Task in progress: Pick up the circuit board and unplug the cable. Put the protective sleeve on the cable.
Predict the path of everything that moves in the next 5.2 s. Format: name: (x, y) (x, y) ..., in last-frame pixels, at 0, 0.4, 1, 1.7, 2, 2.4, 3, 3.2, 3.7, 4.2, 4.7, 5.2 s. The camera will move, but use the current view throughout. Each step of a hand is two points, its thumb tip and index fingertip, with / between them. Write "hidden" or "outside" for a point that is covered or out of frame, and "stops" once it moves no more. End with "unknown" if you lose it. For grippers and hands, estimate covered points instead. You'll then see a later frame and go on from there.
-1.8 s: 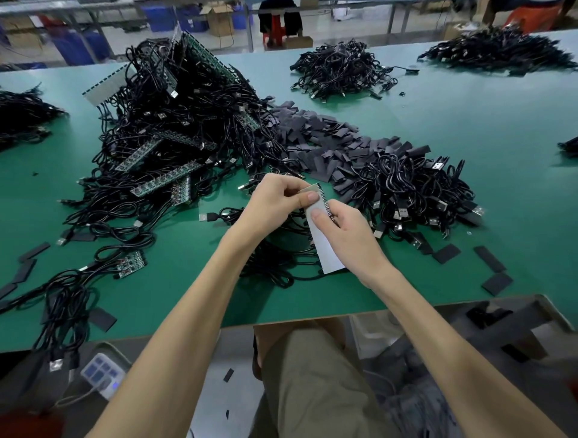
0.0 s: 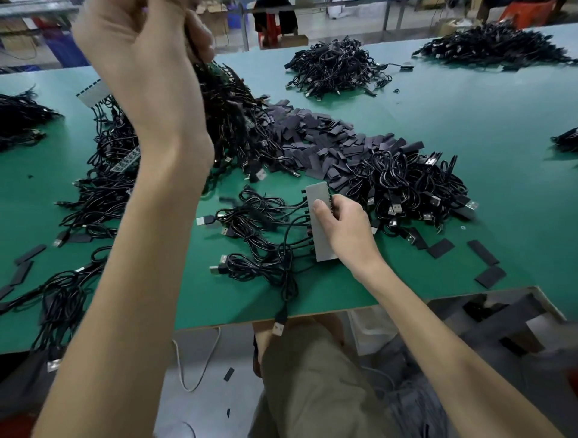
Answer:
gray circuit board strip with attached cables: (320, 221) (317, 216) (297, 202) (245, 210) stops
coiled black USB cable: (192, 50) (278, 226) (288, 260) (290, 253) (291, 250) (288, 268) (292, 270) (294, 268) (296, 274) (300, 285) (306, 288) (308, 293)
left hand: outside (346, 113)/(350, 133) (314, 192)/(319, 197) (319, 180)/(324, 183) (341, 181)/(349, 187) (312, 188)/(329, 173) (319, 194)/(319, 195) (312, 190)/(314, 184) (315, 200)/(325, 201) (309, 212)/(317, 205) (305, 200)/(309, 189) (305, 210)/(311, 207)
right hand: (316, 198)/(326, 221) (316, 194)/(322, 220) (312, 222)/(299, 218) (312, 204)/(308, 197) (325, 195)/(311, 196) (324, 209)/(315, 220) (322, 211)/(312, 221) (325, 209)/(313, 216) (327, 200)/(316, 213) (317, 207)/(312, 223) (319, 194)/(307, 219) (310, 200)/(307, 226)

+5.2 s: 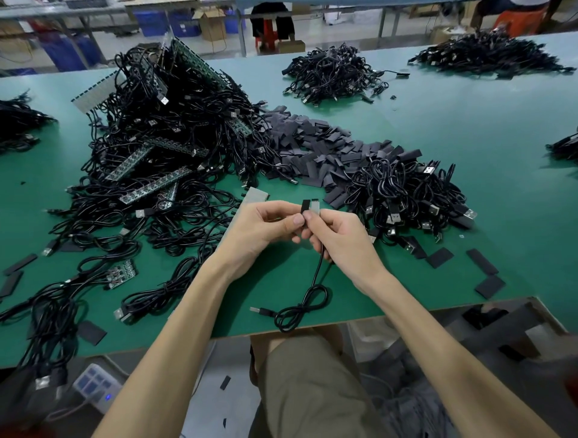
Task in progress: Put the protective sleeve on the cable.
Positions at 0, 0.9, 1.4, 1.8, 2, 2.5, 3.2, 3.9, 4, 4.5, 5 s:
coiled black USB cable: (305, 305) (349, 311) (353, 310) (351, 306) (346, 299) (346, 293) (346, 294) (345, 294) (347, 296) (348, 294) (357, 292)
flat black protective sleeve: (306, 207) (286, 196) (288, 200) (295, 204) (289, 198) (293, 207) (297, 214) (288, 204) (289, 207) (292, 206) (293, 209)
left hand: (302, 220)/(308, 217) (286, 203)/(298, 199) (292, 210)/(300, 203) (300, 213)/(307, 207) (292, 205)/(298, 199) (287, 197)/(297, 193) (293, 204)/(293, 209) (291, 205)/(299, 203) (292, 204)/(300, 203) (295, 211)/(301, 206) (300, 216)/(304, 210)
right hand: (307, 211)/(304, 237) (302, 219)/(301, 236) (306, 216)/(303, 233) (307, 213)/(305, 228) (303, 215)/(301, 221) (305, 220)/(303, 226) (309, 216)/(309, 229) (304, 219)/(298, 229) (305, 218)/(299, 232) (308, 216)/(310, 240) (307, 215)/(306, 240)

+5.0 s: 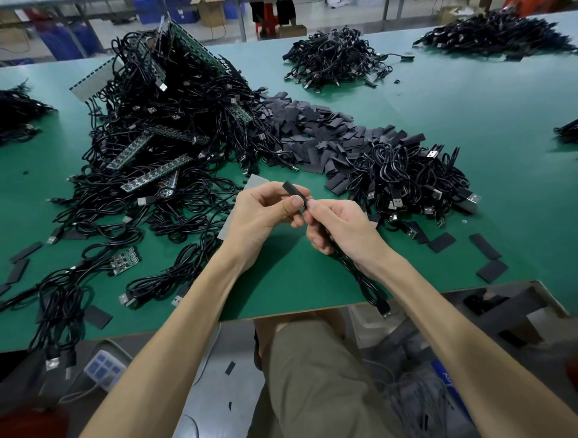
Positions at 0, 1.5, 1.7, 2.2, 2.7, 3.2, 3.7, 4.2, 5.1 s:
gray circuit board strip with attached cables: (236, 208) (236, 208) (236, 208) (236, 208) (236, 208) (236, 208) (281, 232) (289, 223) (300, 233)
coiled black USB cable: (359, 277) (354, 276) (322, 274) (332, 244) (341, 205) (380, 167) hidden hidden hidden
left hand: (302, 201)/(306, 195) (293, 188)/(308, 197) (280, 177)/(297, 187) (321, 212)/(328, 224) (335, 178)/(335, 194) (315, 162)/(321, 153) (301, 209)/(293, 215) (299, 185)/(299, 184) (311, 190)/(311, 191)
right hand: (309, 200)/(308, 226) (305, 202)/(300, 229) (294, 210)/(295, 231) (335, 179)/(326, 199) (335, 186)/(323, 199) (323, 189)/(310, 209) (308, 204)/(308, 201) (298, 205)/(297, 214) (302, 207)/(301, 220)

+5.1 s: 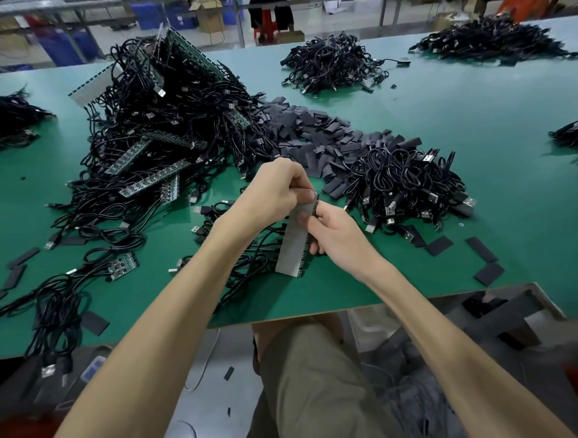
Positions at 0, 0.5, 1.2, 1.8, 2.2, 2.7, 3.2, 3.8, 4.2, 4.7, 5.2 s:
coiled black USB cable: hidden hidden hidden hidden hidden hidden hidden (300, 172) (311, 213) (311, 210) (288, 233)
left hand: (308, 195)/(309, 195) (306, 194)/(309, 196) (307, 193)/(308, 195) (318, 195)/(310, 197) (302, 208)/(300, 209) (302, 222)/(299, 213) (303, 216)/(304, 210) (305, 115)/(299, 101) (304, 154)/(299, 152) (266, 161)/(262, 165) (308, 170)/(308, 176)
right hand: (299, 212)/(299, 224) (303, 213)/(300, 224) (304, 206)/(315, 224) (301, 220)/(303, 204) (307, 210)/(309, 209) (307, 215)/(311, 213) (310, 211)/(314, 213) (302, 212)/(311, 202) (289, 231)/(301, 188) (305, 227)/(300, 178) (314, 191)/(311, 183)

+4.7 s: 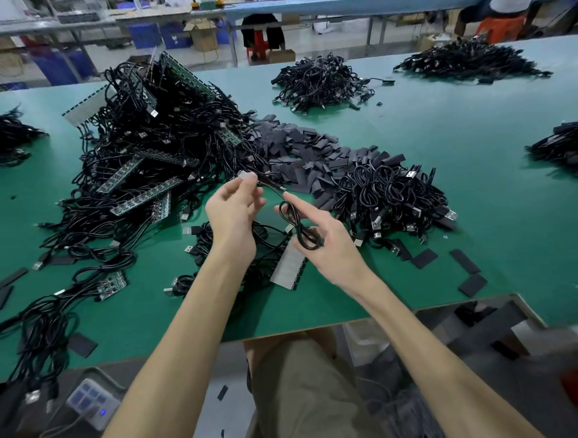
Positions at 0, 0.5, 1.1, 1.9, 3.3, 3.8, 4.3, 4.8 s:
coiled black USB cable: (299, 225) (276, 248) (309, 270) (307, 278) (310, 284) (310, 292) (312, 295) (316, 293)
left hand: (255, 179)/(251, 182) (295, 187)/(296, 192) (316, 200)/(320, 198) (313, 194)/(314, 199) (294, 209)/(296, 193) (278, 197)/(288, 194) stops
right hand: (294, 242)/(287, 194) (301, 206)/(298, 199) (324, 214)/(318, 228) (322, 214)/(316, 230) (303, 216)/(297, 237) (302, 218)/(300, 241) stops

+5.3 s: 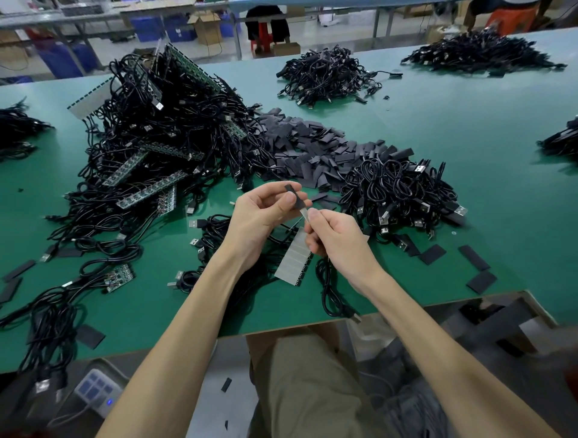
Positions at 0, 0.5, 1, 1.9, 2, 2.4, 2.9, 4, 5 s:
flat black protective sleeve: (294, 197) (297, 200) (300, 203) (302, 202) (302, 201) (302, 202) (301, 202) (300, 202) (300, 207)
left hand: (293, 195)/(297, 188) (294, 196)/(298, 190) (301, 205)/(305, 193) (301, 196)/(308, 191) (301, 195)/(308, 190) (303, 199)/(307, 191) (300, 197)/(312, 193) (302, 200)/(312, 194) (297, 198)/(304, 205)
right hand: (312, 208)/(308, 234) (310, 211)/(300, 224) (311, 211)/(302, 227) (309, 212)/(302, 229) (310, 211)/(303, 229) (307, 212)/(301, 231) (308, 211)/(303, 233) (308, 210)/(301, 233) (305, 216)/(296, 234)

